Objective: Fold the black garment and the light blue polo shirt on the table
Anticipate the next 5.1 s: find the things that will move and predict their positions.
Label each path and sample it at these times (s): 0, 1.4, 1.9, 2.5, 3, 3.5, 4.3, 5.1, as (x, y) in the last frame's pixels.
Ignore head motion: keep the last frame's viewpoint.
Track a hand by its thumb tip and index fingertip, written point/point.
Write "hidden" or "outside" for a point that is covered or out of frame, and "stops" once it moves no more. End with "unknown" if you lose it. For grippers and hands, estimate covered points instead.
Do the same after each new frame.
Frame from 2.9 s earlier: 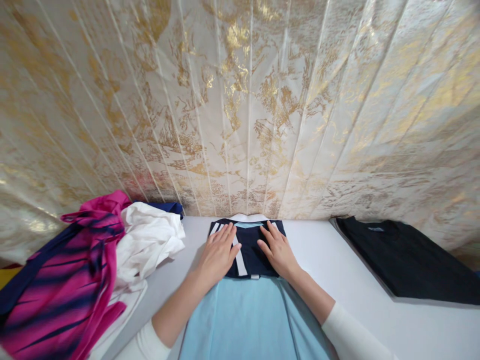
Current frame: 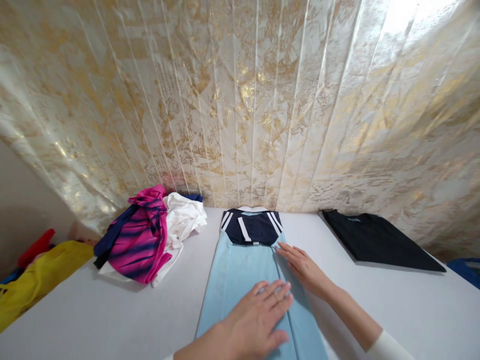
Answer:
left hand: (286, 336)/(292, 296) (300, 334)/(306, 305) (297, 321)/(305, 308) (273, 271)/(270, 244) (275, 252)/(269, 237) (266, 232)/(269, 228) (258, 217)/(260, 220) (243, 216)/(245, 218)
right hand: (288, 263)/(275, 253) (267, 240)/(268, 229) (263, 225)/(266, 215) (271, 241)/(271, 229) (277, 232)/(273, 223) (283, 225)/(278, 218) (283, 224)/(278, 218) (262, 233)/(256, 226)

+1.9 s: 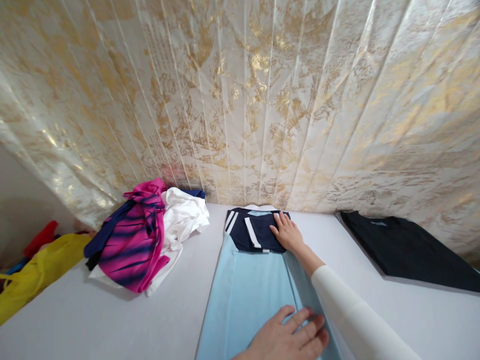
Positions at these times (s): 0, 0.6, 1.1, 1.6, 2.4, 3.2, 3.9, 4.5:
left hand: (316, 353)/(324, 334) (285, 286)/(282, 252) (287, 261)/(279, 241) (275, 234)/(279, 231) (266, 217)/(268, 220) (250, 215)/(252, 218) (254, 214)/(255, 217) (252, 218)/(254, 221)
right hand: (271, 226)/(275, 215) (281, 246)/(281, 231) (287, 234)/(283, 224) (294, 226)/(288, 218) (294, 226)/(289, 218) (270, 236)/(264, 227) stops

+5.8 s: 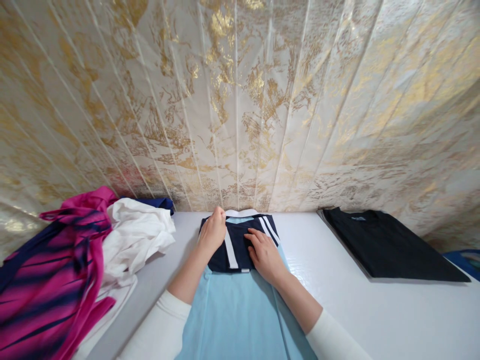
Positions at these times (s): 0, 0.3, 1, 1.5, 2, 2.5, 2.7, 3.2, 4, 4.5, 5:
left hand: (222, 213)/(226, 218) (195, 193)/(197, 208) (181, 223)/(185, 220) (201, 228)/(200, 235) unknown
right hand: (252, 247)/(244, 237) (253, 247)/(244, 237) (253, 248)/(244, 237) (253, 248)/(244, 236) (253, 248)/(244, 237) (253, 248)/(243, 237) (252, 249)/(243, 237) (252, 248)/(243, 237) (268, 236)/(263, 225) (254, 231)/(256, 218) (252, 230)/(253, 217)

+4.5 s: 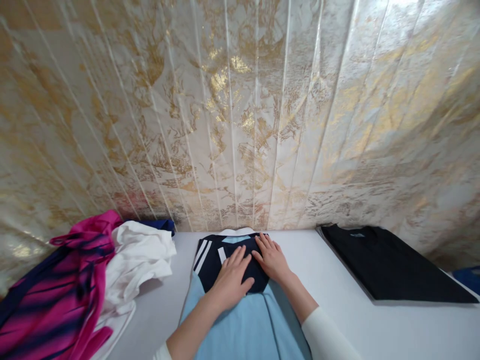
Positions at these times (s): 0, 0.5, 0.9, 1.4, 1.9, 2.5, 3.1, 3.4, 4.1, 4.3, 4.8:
left hand: (248, 275)/(250, 253) (226, 243)/(227, 241) (232, 258)/(239, 248) (256, 270)/(260, 259) (225, 251)/(227, 247) (227, 258)/(238, 248) (224, 253)/(222, 245) (223, 252)/(220, 252) stops
right hand: (254, 251)/(256, 237) (252, 250)/(253, 236) (260, 247)/(262, 235) (271, 237)/(267, 230) (267, 240)/(260, 230) (248, 249)/(254, 236) (261, 233)/(261, 236) stops

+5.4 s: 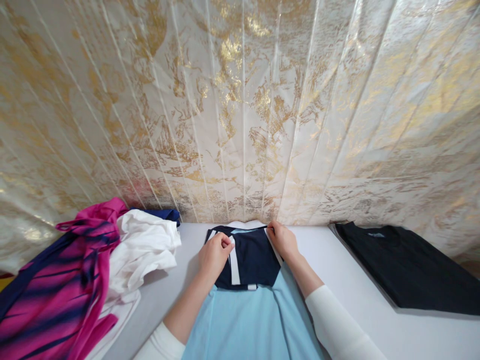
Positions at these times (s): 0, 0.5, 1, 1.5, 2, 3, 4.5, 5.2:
left hand: (230, 244)/(229, 247) (230, 248)/(226, 246) (230, 246)/(229, 247) (230, 247)/(229, 248) (230, 247)/(227, 247) (229, 248)/(226, 250) (252, 257)/(253, 239) (243, 286)/(239, 263)
right hand: (270, 229)/(269, 230) (270, 229)/(267, 229) (266, 229)/(264, 230) (268, 228)/(266, 229) (268, 228)/(266, 229) (268, 228)/(266, 229) (256, 259)/(262, 240) (258, 267)/(263, 247)

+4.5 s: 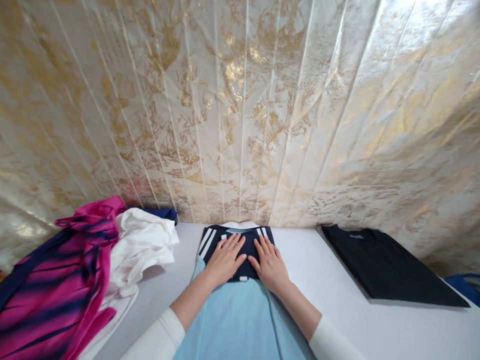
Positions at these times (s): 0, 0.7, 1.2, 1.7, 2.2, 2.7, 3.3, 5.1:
light blue polo shirt with navy sleeves: (241, 302) (241, 302) (241, 302) (240, 303) (240, 306) (241, 309) stops
left hand: (245, 255)/(246, 239) (236, 281)/(233, 261) (256, 276)/(255, 249) (223, 234)/(225, 230) (219, 224)/(220, 227) (220, 225)/(220, 228) (235, 253)/(240, 241) unknown
right hand: (249, 257)/(255, 240) (250, 265)/(255, 247) (254, 246)/(264, 233) (254, 245)/(265, 233) (266, 227)/(265, 230) (265, 227)/(265, 230) (255, 255)/(251, 241) unknown

